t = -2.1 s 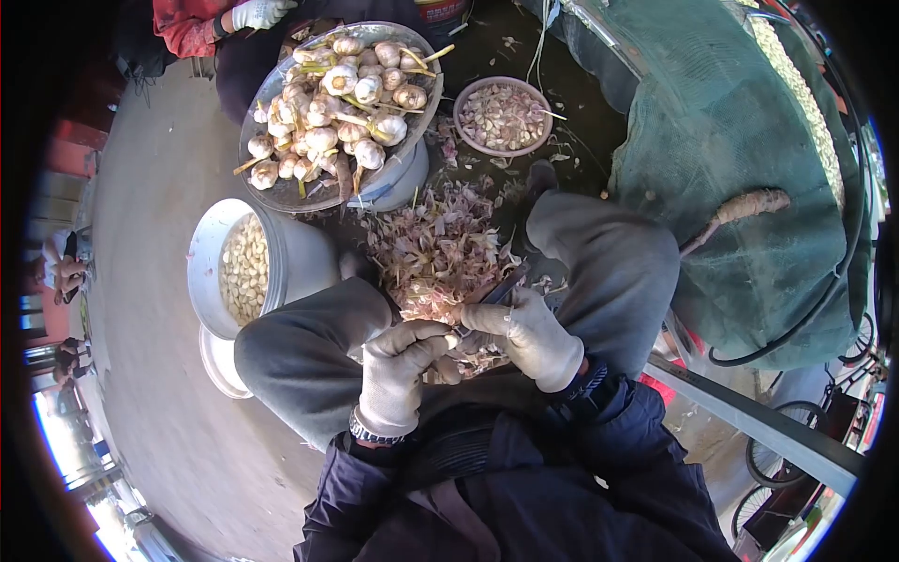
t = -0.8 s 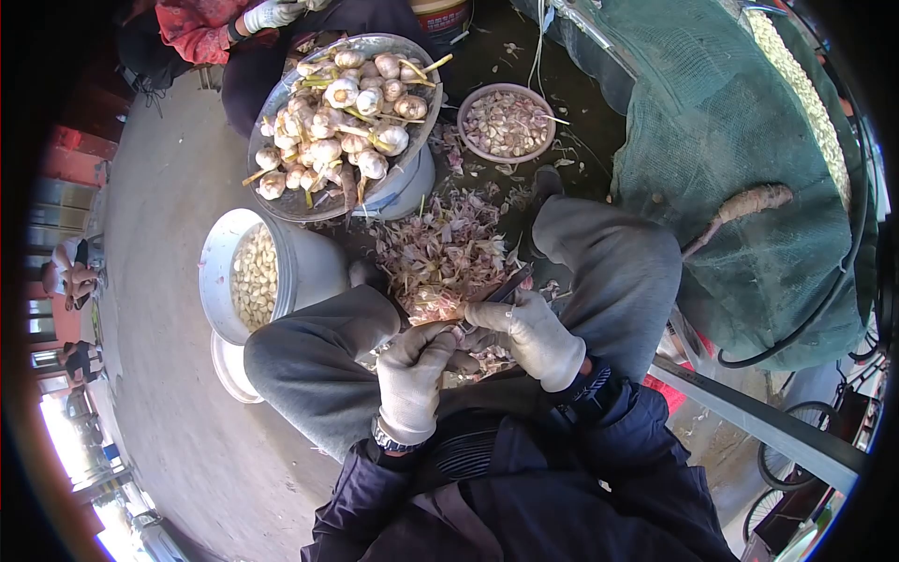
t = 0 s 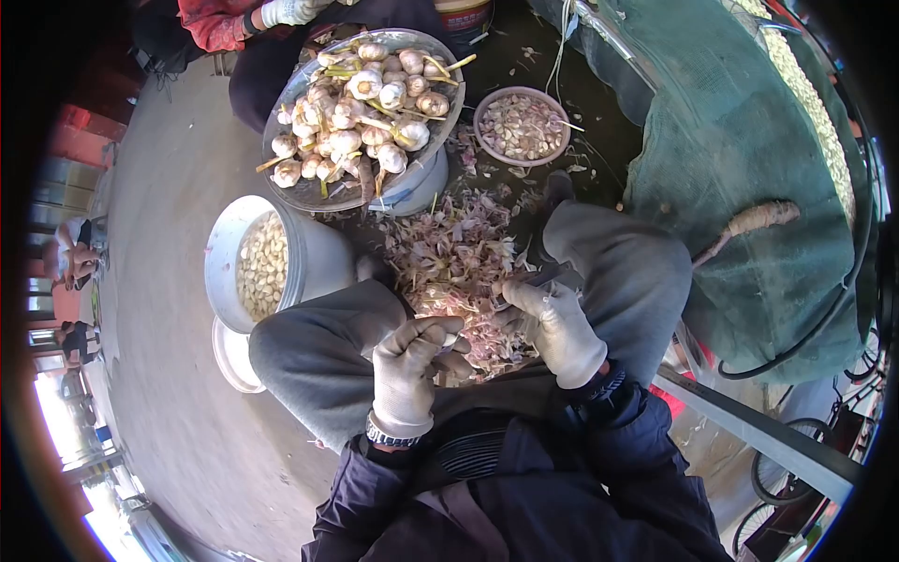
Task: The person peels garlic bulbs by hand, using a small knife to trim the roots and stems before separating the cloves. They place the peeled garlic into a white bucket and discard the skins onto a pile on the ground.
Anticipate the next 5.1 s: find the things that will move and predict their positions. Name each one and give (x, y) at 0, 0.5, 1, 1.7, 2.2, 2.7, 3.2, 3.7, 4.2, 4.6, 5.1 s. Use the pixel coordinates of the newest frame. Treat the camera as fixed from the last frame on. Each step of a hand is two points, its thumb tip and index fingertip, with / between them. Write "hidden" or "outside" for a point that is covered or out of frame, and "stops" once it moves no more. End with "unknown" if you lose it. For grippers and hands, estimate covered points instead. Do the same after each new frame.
flat metal knife: (538, 280) (523, 300) (530, 290) (539, 278) (493, 290) (523, 280) (509, 288) (481, 254) (453, 221) (455, 129) (455, 128)
garlic clove: (451, 339) (459, 332) (464, 322) (458, 327) (458, 327) (427, 331) (392, 335) hidden hidden hidden hidden
left hand: (436, 332)/(455, 324) (443, 325)/(457, 314) (466, 334)/(472, 309) (449, 329)/(465, 317) (447, 325)/(468, 316) (454, 339)/(469, 323) (380, 341)/(404, 325) (208, 374)/(201, 362) (170, 332)/(175, 298) (197, 207)/(213, 177) (238, 171)/(254, 149)
right hand: (513, 287)/(501, 288) (480, 328)/(470, 312) (485, 313)/(480, 302) (507, 303)/(493, 309) (475, 328)/(471, 333) (497, 318)/(490, 327) (482, 309)/(482, 321) (457, 322)/(462, 321) (426, 248)/(430, 233) (430, 144)/(445, 125) (433, 131)/(429, 106)

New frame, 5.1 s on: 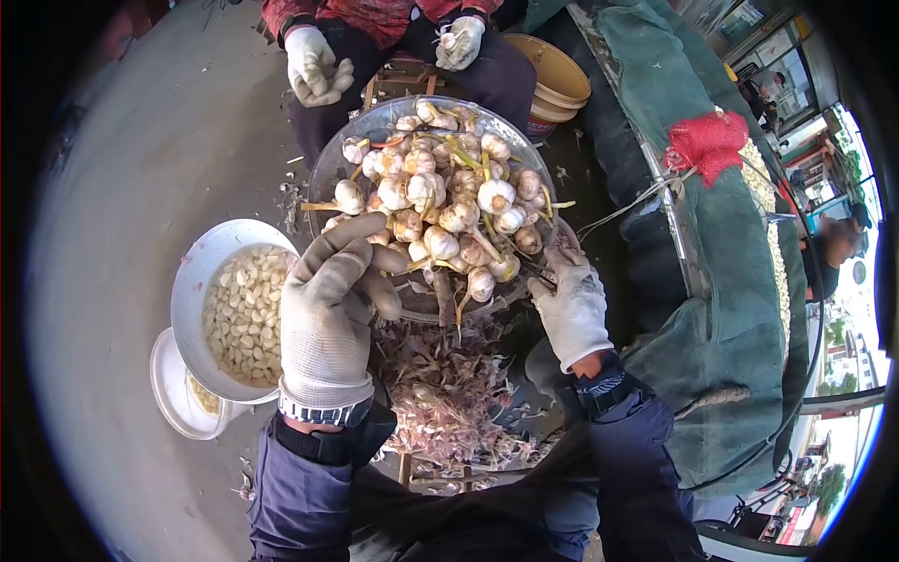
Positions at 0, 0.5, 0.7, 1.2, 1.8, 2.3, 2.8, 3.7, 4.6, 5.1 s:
wooden-handled knife: (444, 295) (437, 281) (452, 288) (559, 237) (573, 267) (618, 350) hidden hidden hidden hidden
garlic bulb with stem: (504, 267) (504, 267) (504, 267) (504, 267) (525, 299) (554, 407) (481, 485) (503, 492) (515, 496) (513, 491)
left hand: (357, 254)/(383, 229) (311, 252)/(334, 220) (321, 252)/(343, 221) (348, 257)/(371, 229) (447, 287)/(462, 264) (574, 429)/(570, 373) (496, 514)/(488, 446) (527, 511)/(506, 456) (537, 506)/(519, 465) (532, 501)/(523, 468)
right hand: (540, 282)/(545, 256) (443, 324)/(428, 295) (454, 302)/(450, 281) (536, 260)/(533, 253) (557, 273)/(560, 285) (626, 373)/(607, 387) (530, 499)/(517, 486) (534, 499)/(521, 508) (535, 497)/(518, 506) (518, 528)/(511, 518)

